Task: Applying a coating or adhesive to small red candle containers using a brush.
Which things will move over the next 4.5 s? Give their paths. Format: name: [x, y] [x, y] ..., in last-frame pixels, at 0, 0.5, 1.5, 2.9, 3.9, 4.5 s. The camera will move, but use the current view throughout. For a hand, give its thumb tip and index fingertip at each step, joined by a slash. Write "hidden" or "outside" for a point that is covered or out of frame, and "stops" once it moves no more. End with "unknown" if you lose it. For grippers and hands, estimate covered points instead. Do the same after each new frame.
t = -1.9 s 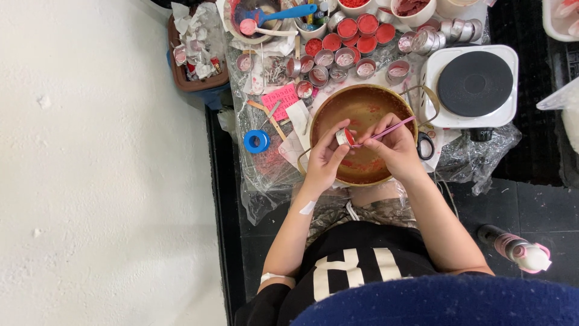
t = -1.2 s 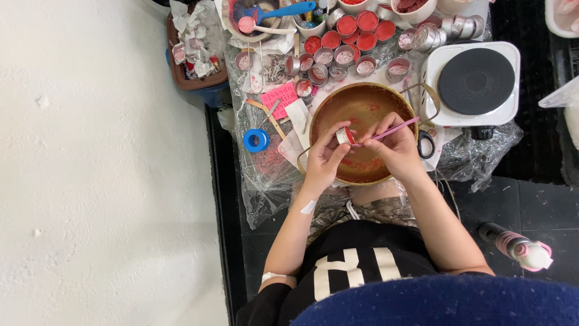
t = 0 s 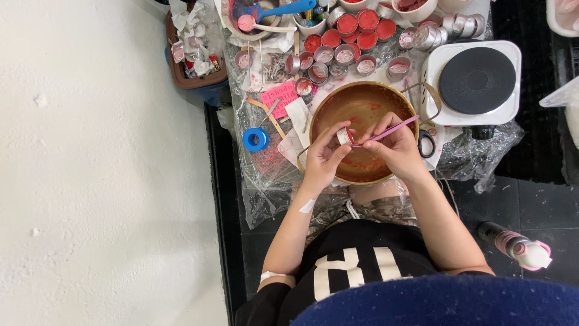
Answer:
pink tweezers: [391, 129] [391, 130] [383, 124] [394, 125] [395, 139] [393, 142]

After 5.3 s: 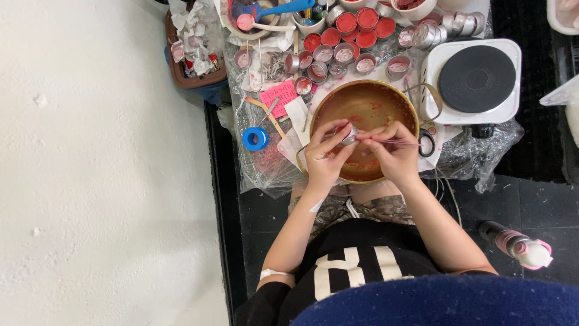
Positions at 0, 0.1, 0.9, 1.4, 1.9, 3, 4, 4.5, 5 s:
metal tealight cup with red wax: [349, 135] [350, 138] [346, 136] [344, 137] [347, 140] [340, 140] [344, 144] stops
pink tweezers: [394, 142] [397, 139] [399, 130] [395, 120] [398, 127] [393, 144] [394, 148] [395, 148] [397, 143]
left hand: [355, 143]/[350, 126] [357, 144]/[352, 126] [356, 142]/[348, 122] [351, 141]/[346, 129] [355, 145]/[352, 132] [347, 144]/[346, 135] [353, 149]/[352, 137] [358, 155]/[357, 144] [354, 152]/[353, 136]
right hand: [369, 139]/[380, 139] [374, 135]/[385, 134] [378, 126]/[387, 124] [379, 125]/[382, 123] [376, 131]/[386, 126] [372, 141]/[378, 141] [371, 143]/[380, 145] stops

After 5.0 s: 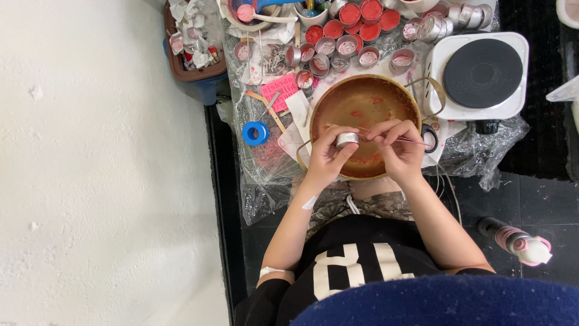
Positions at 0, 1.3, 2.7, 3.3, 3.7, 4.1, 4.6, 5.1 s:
pink tweezers: [400, 139] [400, 144] [403, 140] [399, 140] [402, 131] [405, 126] [404, 121] [401, 127]
right hand: [378, 138]/[387, 139] [373, 142]/[386, 144] [378, 139]/[390, 139] [374, 140]/[386, 138] [381, 131]/[393, 126] [384, 122]/[393, 118] [387, 120]/[395, 112] [375, 126]/[379, 120]

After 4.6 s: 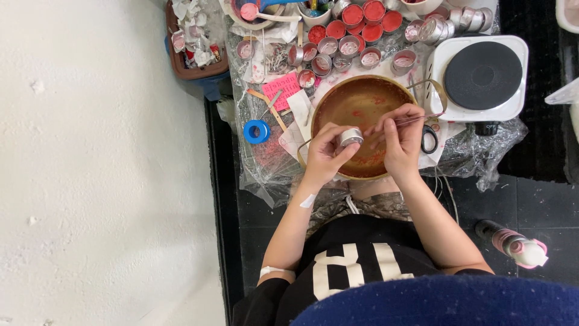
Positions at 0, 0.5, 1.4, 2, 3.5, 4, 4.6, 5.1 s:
metal tealight cup with red wax: [351, 137] [343, 136] [347, 135] [335, 132] [337, 139] stops
pink tweezers: [405, 121] [402, 128] [400, 133] [396, 141] [390, 145] stops
left hand: [357, 146]/[354, 129] [351, 143]/[349, 126] [352, 144]/[353, 131] [340, 138]/[346, 126] [339, 139]/[344, 132] [342, 143]/[346, 135] [348, 147]/[352, 138] [347, 144]/[347, 134]
right hand: [389, 120]/[397, 112] [377, 126]/[381, 120] [374, 134]/[383, 127] [370, 136]/[374, 138] [363, 145]/[373, 142] [362, 143]/[374, 141] stops

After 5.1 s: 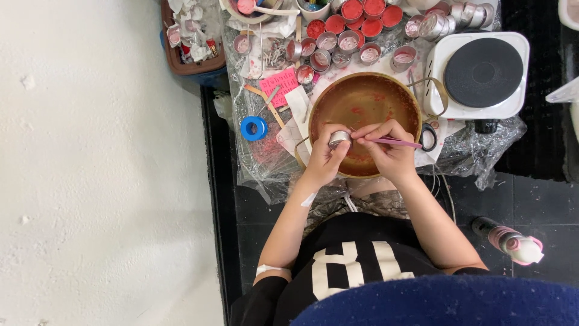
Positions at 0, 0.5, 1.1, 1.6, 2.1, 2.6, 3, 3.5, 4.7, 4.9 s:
pink tweezers: [390, 141] [392, 142] [407, 129] [394, 131] [395, 132] [387, 121] [386, 121] [383, 123] [388, 127] [397, 116]
right hand: [361, 138]/[372, 137] [364, 139]/[375, 138] [381, 127]/[389, 124] [372, 129]/[379, 123] [373, 129]/[373, 124] [367, 131]/[375, 122] [364, 135]/[371, 127] [362, 137]/[369, 129] [368, 135]/[377, 128] [386, 118]/[385, 117]

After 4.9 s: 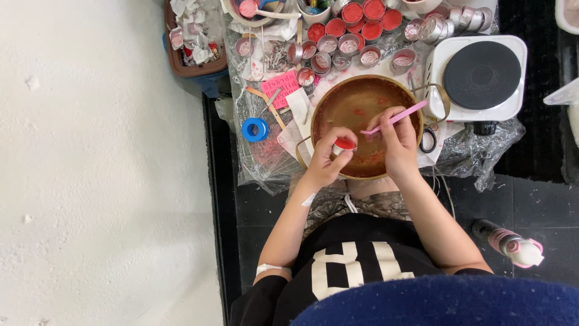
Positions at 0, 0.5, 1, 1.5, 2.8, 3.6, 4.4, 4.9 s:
metal tealight cup with red wax: [344, 146] [344, 142] [350, 137] [358, 141] [513, 71] stops
pink tweezers: [396, 118] [392, 119] [406, 109] [390, 128] [552, 120] hidden [386, 99] [379, 97]
left hand: [351, 151]/[352, 139] [356, 150]/[345, 126] [364, 145]/[355, 122] [358, 147]/[343, 110] [341, 134]/[333, 118] [331, 72]/[324, 50] [362, 33]/[351, 26] [361, 32]/outside
right hand: [386, 120]/[384, 119] [375, 123]/[377, 119] [389, 116]/[386, 112] [360, 149]/[388, 141] [482, 130]/[522, 132] [492, 125]/[539, 126] [370, 112]/[384, 112] [376, 109]/[377, 107]

